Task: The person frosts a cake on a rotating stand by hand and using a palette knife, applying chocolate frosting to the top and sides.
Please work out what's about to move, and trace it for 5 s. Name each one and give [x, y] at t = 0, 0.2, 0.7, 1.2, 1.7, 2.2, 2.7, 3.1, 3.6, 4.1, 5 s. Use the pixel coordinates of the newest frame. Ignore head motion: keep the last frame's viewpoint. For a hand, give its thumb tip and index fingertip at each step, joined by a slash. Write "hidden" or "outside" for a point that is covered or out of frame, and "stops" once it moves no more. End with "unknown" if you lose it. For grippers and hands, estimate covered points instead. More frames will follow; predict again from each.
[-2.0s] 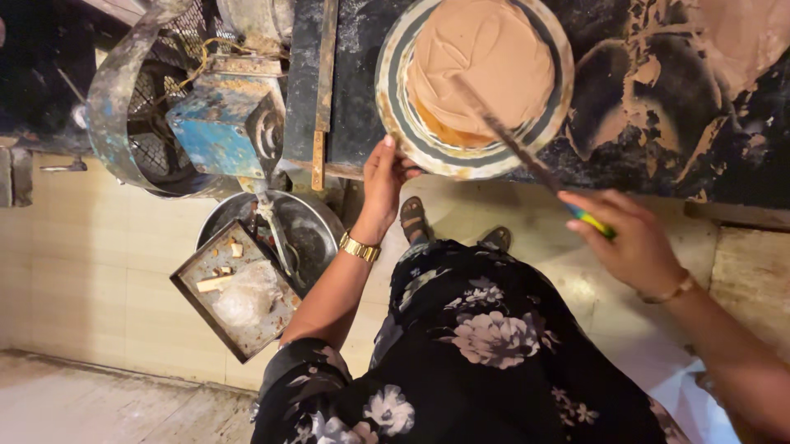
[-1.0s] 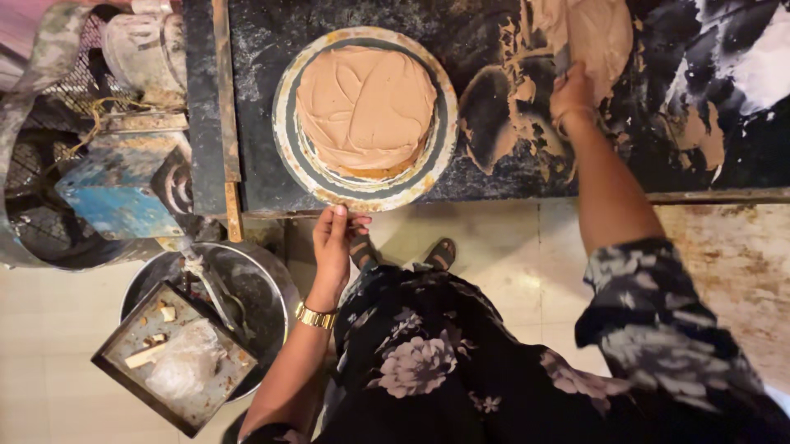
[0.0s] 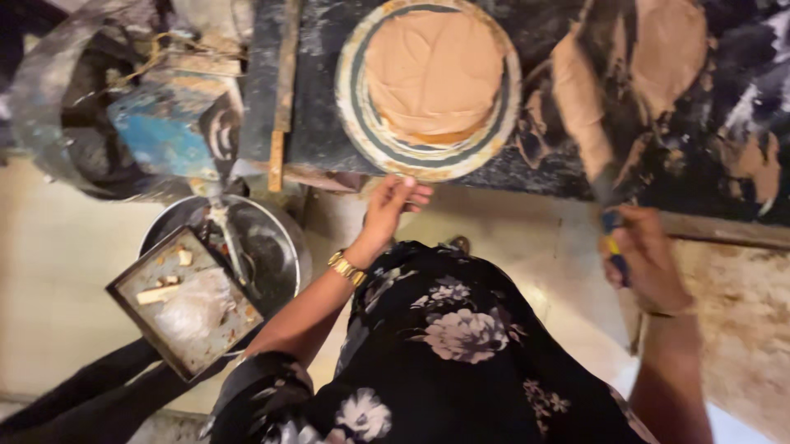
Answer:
palette knife with blue and yellow handle: [596, 166] [559, 124] [480, 137] [498, 136] [513, 132] [513, 130] [501, 136] [498, 161] [544, 128] [498, 163] [647, 144]
left hand: [409, 181]/[416, 186] [399, 173]/[409, 176] [384, 167]/[393, 172] [418, 179]/[426, 186] [406, 182]/[416, 191] [363, 154]/[380, 168] [353, 145]/[375, 148] [425, 202]/[434, 202] [356, 137]/[369, 165] [374, 165]/[382, 163] [379, 168]/[390, 182]
right hand: [616, 230]/[617, 211] [570, 201]/[585, 171] [530, 186]/[520, 157] [544, 188]/[534, 162] [559, 187]/[544, 163] [553, 189]/[544, 162] [549, 187]/[536, 162] [532, 229]/[526, 198] [567, 187]/[560, 164] [530, 225]/[522, 191] [633, 175]/[641, 181]

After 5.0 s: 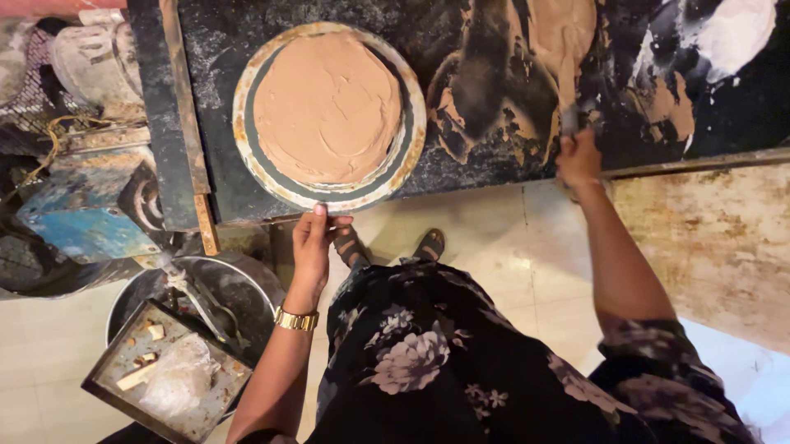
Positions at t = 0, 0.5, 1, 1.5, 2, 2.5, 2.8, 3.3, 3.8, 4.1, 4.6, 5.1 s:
palette knife with blue and yellow handle: [569, 105] [559, 120] [536, 128] [571, 143] [505, 146] [563, 171] [548, 149] [480, 160] [524, 165] [409, 173] [478, 69] [402, 108]
round rotating cake stand: [328, 117] [330, 118] [330, 118] [327, 117] [327, 117] [327, 117] [327, 117] [341, 114] [350, 127] [346, 130] [339, 129] [350, 127]
round chocolate-frosted cake: [327, 109] [330, 109] [329, 109] [325, 110] [325, 110] [325, 110] [325, 110] [340, 109] [349, 120] [343, 123] [334, 121] [347, 115]
left hand: [318, 205]/[334, 214] [298, 204]/[315, 206] [297, 205]/[315, 204] [323, 218]/[332, 224] [512, 240]/[504, 195] [481, 189]/[468, 133] [436, 240]/[428, 208] [324, 204]/[343, 196] [305, 179]/[318, 172] [335, 194]/[352, 189] [350, 197]/[364, 195] [360, 192]/[373, 187]
right hand: [565, 137]/[574, 140] [587, 163]/[587, 143] [539, 171]/[540, 164] [587, 165]/[557, 161] [525, 195]/[509, 191] [557, 218]/[558, 210] [539, 182]/[547, 186] [494, 188]/[501, 178] [554, 217]/[556, 194] [457, 197]/[439, 175] [517, 121]/[504, 97] [464, 103]/[437, 94]

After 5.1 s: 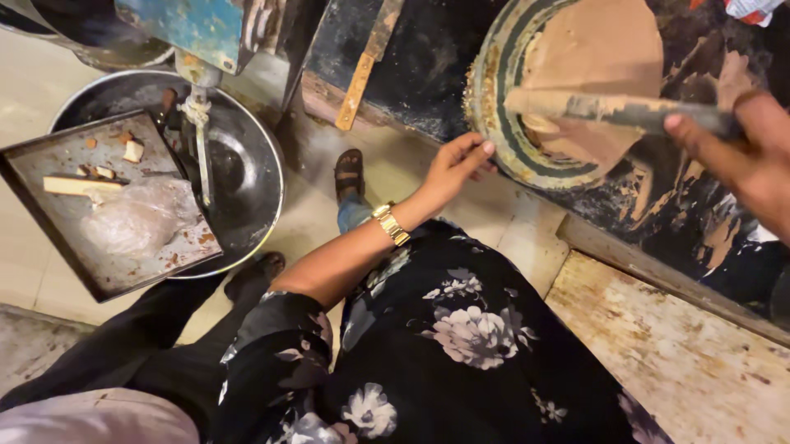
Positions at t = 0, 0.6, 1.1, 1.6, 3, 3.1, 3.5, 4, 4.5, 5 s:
palette knife with blue and yellow handle: [630, 111] [608, 117] [608, 127] [607, 88] [702, 103] [708, 104] [589, 226] [571, 207] [628, 207] [625, 203]
round rotating cake stand: [562, 89] [566, 84] [556, 80] [562, 86] [567, 90] [577, 93] [544, 86] [558, 77] [533, 57] [541, 66]
round chocolate-frosted cake: [592, 80] [590, 75] [578, 67] [584, 76] [594, 83] [605, 85] [566, 81] [585, 71] [564, 48] [570, 60]
left hand: [488, 148]/[495, 150] [500, 165]/[504, 165] [476, 129]/[484, 122] [487, 131]/[497, 135] [479, 148]/[486, 139] [479, 164]/[487, 153] [396, 62]/[416, 73] [443, 153]/[443, 162] [401, 108]/[409, 120] [404, 112]/[413, 121]
right hand: [700, 150]/[684, 126] [692, 124]/[655, 88] [701, 160]/[659, 128] [670, 123]/[681, 86] [725, 210]/[727, 168] [737, 235]/[748, 196] [584, 265]/[599, 232] [572, 249]/[582, 215] [617, 242]/[628, 222] [618, 227]/[634, 205]

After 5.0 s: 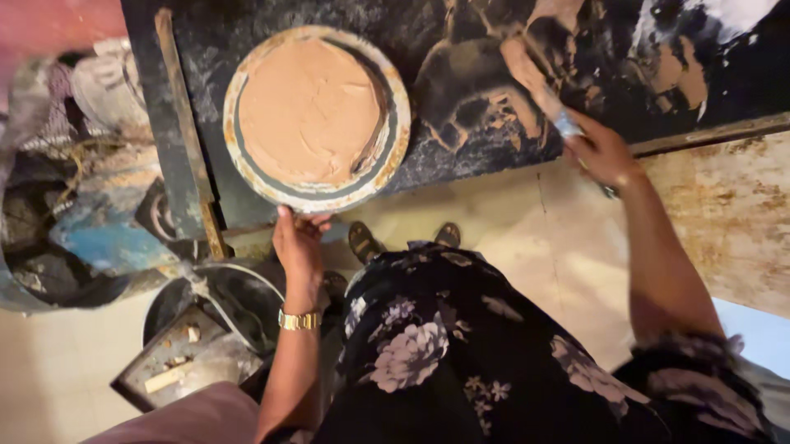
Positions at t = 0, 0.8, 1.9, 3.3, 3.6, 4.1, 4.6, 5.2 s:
palette knife with blue and yellow handle: [558, 116] [535, 171] [404, 142] [373, 129] [356, 122] [360, 104] [359, 115] [386, 103]
round rotating cake stand: [316, 120] [325, 116] [370, 111] [379, 107] [374, 108] [373, 107] [371, 106] [376, 100]
round chocolate-frosted cake: [310, 112] [317, 110] [378, 91] [389, 95] [380, 95] [382, 96] [380, 95] [384, 87]
left hand: [280, 209]/[302, 203] [290, 202]/[312, 194] [367, 191]/[370, 186] [373, 169]/[372, 156] [369, 176]/[374, 157] [361, 174]/[372, 157] [376, 182]/[385, 172] [367, 166]/[371, 150]
right hand: [569, 140]/[569, 110] [546, 201]/[541, 182] [458, 166]/[427, 148] [425, 110]/[380, 106] [406, 105]/[365, 103] [412, 86]/[379, 86] [397, 78]/[357, 88] [437, 74]/[402, 79]

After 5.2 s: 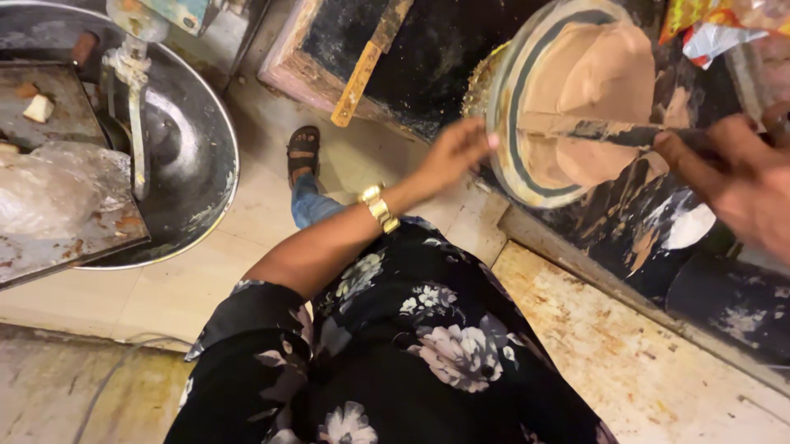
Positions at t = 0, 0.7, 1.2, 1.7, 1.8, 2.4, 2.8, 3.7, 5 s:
palette knife with blue and yellow handle: [620, 132] [628, 174] [680, 197] [625, 188] [620, 210] [575, 239] [571, 227] [596, 168] [628, 157]
round rotating cake stand: [567, 102] [576, 113] [566, 69] [538, 76] [535, 75] [542, 85] [550, 95] [571, 107] [569, 114]
round chocolate-frosted cake: [589, 104] [598, 110] [580, 64] [543, 66] [541, 64] [547, 75] [556, 91] [591, 106] [591, 118]
left hand: [494, 139]/[497, 125] [497, 132]/[501, 114] [470, 128]/[474, 117] [444, 112]/[452, 116] [444, 107]/[449, 116] [459, 121]/[462, 126] [463, 135]/[463, 145] [487, 161]/[491, 149] [498, 175]/[500, 167]
right hand: [711, 169]/[667, 136] [702, 205]/[673, 178] [676, 230]/[681, 217] [618, 204]/[627, 187] [617, 232]/[626, 212] [569, 260]/[571, 249] [572, 245]/[569, 230] [609, 220]/[614, 191] [723, 186]/[676, 143]

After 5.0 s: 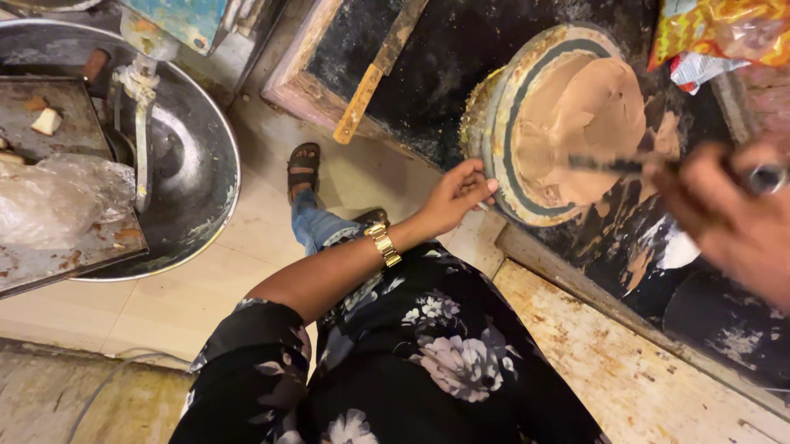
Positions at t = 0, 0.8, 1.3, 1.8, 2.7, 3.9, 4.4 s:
palette knife with blue and yellow handle: [614, 165] [622, 121] [614, 147] [594, 181] [579, 206] [559, 223] [637, 243]
round rotating cake stand: [559, 125] [562, 120] [560, 124] [538, 109] [523, 83] [533, 108] [555, 129]
round chocolate-frosted cake: [580, 128] [583, 118] [581, 125] [553, 108] [529, 70] [539, 99] [570, 127]
left hand: [491, 184]/[493, 176] [495, 175]/[500, 161] [488, 163]/[491, 150] [456, 149]/[459, 156] [434, 132]/[436, 141] [448, 152]/[454, 161] [470, 163]/[472, 163]
right hand: [706, 193]/[659, 151] [685, 164]/[668, 130] [697, 178]/[651, 144] [742, 138]/[741, 124] [578, 227]/[586, 210] [549, 244]/[566, 228] [624, 265]/[641, 240]

